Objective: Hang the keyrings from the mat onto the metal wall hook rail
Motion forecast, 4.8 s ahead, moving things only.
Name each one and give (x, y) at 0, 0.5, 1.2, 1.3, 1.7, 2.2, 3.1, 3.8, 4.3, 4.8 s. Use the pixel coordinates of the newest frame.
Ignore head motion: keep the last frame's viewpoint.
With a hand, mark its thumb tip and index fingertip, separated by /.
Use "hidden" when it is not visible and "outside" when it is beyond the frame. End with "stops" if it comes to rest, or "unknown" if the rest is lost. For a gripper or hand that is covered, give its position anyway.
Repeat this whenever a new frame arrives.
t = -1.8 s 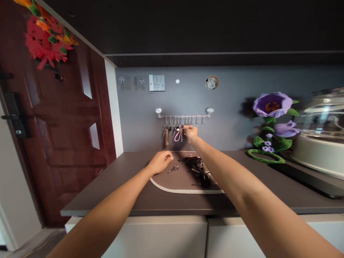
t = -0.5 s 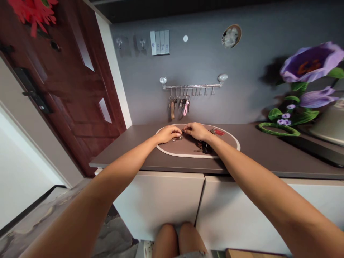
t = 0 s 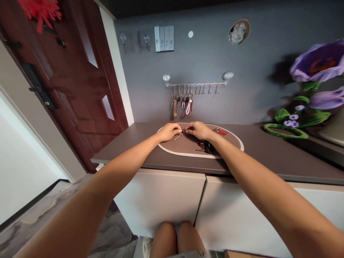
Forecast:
small ring of silver keys: (180, 135) (181, 131) (186, 125) (188, 122) (194, 111) (197, 101) stops
left hand: (182, 131)/(181, 133) (182, 125)/(180, 127) (185, 121)/(183, 122) (186, 119)/(184, 120) (192, 108)/(191, 110) (188, 124)/(187, 128) (186, 125)/(185, 129) (186, 126)/(186, 129) (189, 131)/(190, 129) (189, 132)/(189, 133)
right hand: (186, 132)/(184, 131) (184, 129)/(184, 130) (186, 121)/(186, 122) (188, 118)/(188, 120) (196, 105)/(195, 108) (201, 96)/(200, 96) (199, 97)/(199, 96) (199, 102)/(200, 100) (205, 111)/(205, 107) (206, 118)/(206, 115)

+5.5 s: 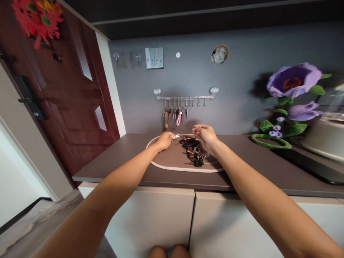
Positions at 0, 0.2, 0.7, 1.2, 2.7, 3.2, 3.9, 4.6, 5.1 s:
black-headed keys with silver clip: (180, 139) (178, 138) (179, 139) (178, 137) (192, 123) (191, 112) (191, 115) (189, 118) (189, 118)
left hand: (173, 135)/(175, 140) (173, 134)/(176, 136) (172, 125)/(175, 126) (170, 123)/(170, 124) (183, 140)/(184, 141) (180, 139)/(181, 143) (179, 140)/(181, 143) (188, 145)/(188, 143) (188, 155)/(191, 150)
right hand: (195, 129)/(195, 126) (194, 130)/(194, 127) (187, 129)/(188, 128) (182, 132)/(183, 130) (194, 111)/(195, 115) (194, 102)/(194, 103) (194, 107)/(193, 109) (198, 124)/(198, 122) (199, 140)/(198, 140)

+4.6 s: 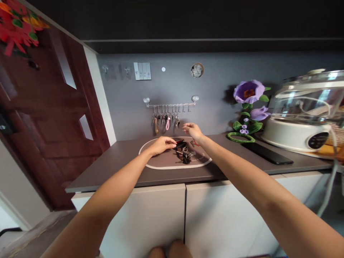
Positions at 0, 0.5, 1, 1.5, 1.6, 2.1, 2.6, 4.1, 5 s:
keyring with black fob and dark brown strap: (186, 158) (186, 158) (185, 158) (180, 155) (178, 154) (171, 142) (173, 142) (186, 142) (183, 123)
left hand: (176, 146)/(177, 144) (178, 155)/(180, 150) (178, 151)/(179, 151) (175, 139)/(175, 140) (175, 137)/(173, 138) (167, 128)/(166, 130) (169, 129)/(168, 130) (180, 144)/(179, 146) (171, 136)/(172, 139)
right hand: (184, 127)/(184, 125) (185, 141)/(185, 141) (185, 141)/(184, 142) (184, 141)/(184, 142) (184, 141)/(183, 142) (179, 141)/(179, 139) (175, 145)/(177, 145) (190, 129)/(188, 131) (185, 111)/(185, 114)

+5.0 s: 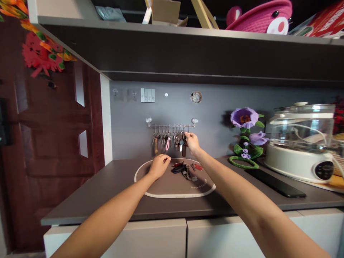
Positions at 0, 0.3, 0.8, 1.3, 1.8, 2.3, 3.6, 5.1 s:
keyring with green-buttoned remote and carabiner: (183, 171) (183, 171) (183, 171) (183, 171) (183, 171) (184, 170) (172, 158) (178, 154)
left hand: (170, 158)/(171, 160) (170, 158)/(172, 161) (170, 158)/(171, 160) (171, 159)/(171, 162) (173, 159)/(174, 161) (182, 169)/(182, 167) (166, 149)/(167, 155) (168, 149)/(170, 151)
right hand: (185, 132)/(185, 135) (183, 130)/(183, 133) (182, 132)/(182, 134) (182, 133)/(182, 137) (185, 140)/(185, 139) (189, 157)/(188, 155) (175, 166)/(178, 159) unknown

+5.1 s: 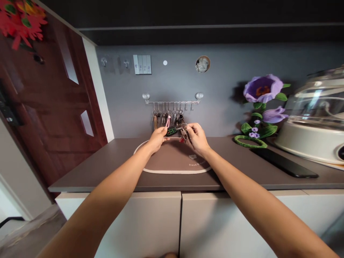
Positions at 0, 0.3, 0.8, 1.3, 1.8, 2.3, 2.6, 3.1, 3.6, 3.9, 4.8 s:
keyring with green-buttoned remote and carabiner: (177, 132) (181, 134) (184, 135) (190, 124) (186, 118) (187, 120) stops
key with red tag: (182, 140) (182, 140) (182, 140) (182, 140) (182, 140) (182, 140) (182, 140) (182, 140) (182, 140) (196, 145) (186, 141)
left hand: (168, 127)/(170, 129) (173, 134)/(176, 134) (176, 135)/(178, 133) (176, 137)/(179, 140) (176, 137)/(178, 140) (176, 137)/(177, 140) (176, 137)/(178, 140) (179, 139)/(180, 140) (180, 142)/(181, 142) (180, 143)/(181, 143) (183, 142)/(182, 142)

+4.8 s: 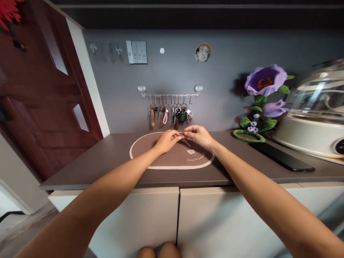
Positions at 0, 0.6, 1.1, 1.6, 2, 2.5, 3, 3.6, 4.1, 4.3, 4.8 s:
key with red tag: (184, 135) (183, 134) (182, 135) (180, 138) (180, 139) (184, 129) (192, 112) (195, 111) (194, 112) (194, 114) (194, 110)
left hand: (181, 137)/(181, 136) (177, 132)/(179, 135) (176, 131)/(177, 133) (176, 130)/(177, 133) (177, 131)/(178, 133) (174, 129)/(176, 130) (173, 131)/(175, 134) (173, 131)/(175, 135) (173, 131)/(175, 134) (174, 133)/(175, 133) (173, 132)/(164, 110)
right hand: (185, 133)/(184, 132) (186, 130)/(186, 128) (185, 130)/(185, 130) (183, 133)/(181, 131) (181, 133)/(181, 136) (186, 123)/(186, 126) (194, 105)/(194, 104) (193, 105)/(195, 104) (193, 108)/(193, 108) (195, 111)/(196, 112) (183, 128)/(191, 115)

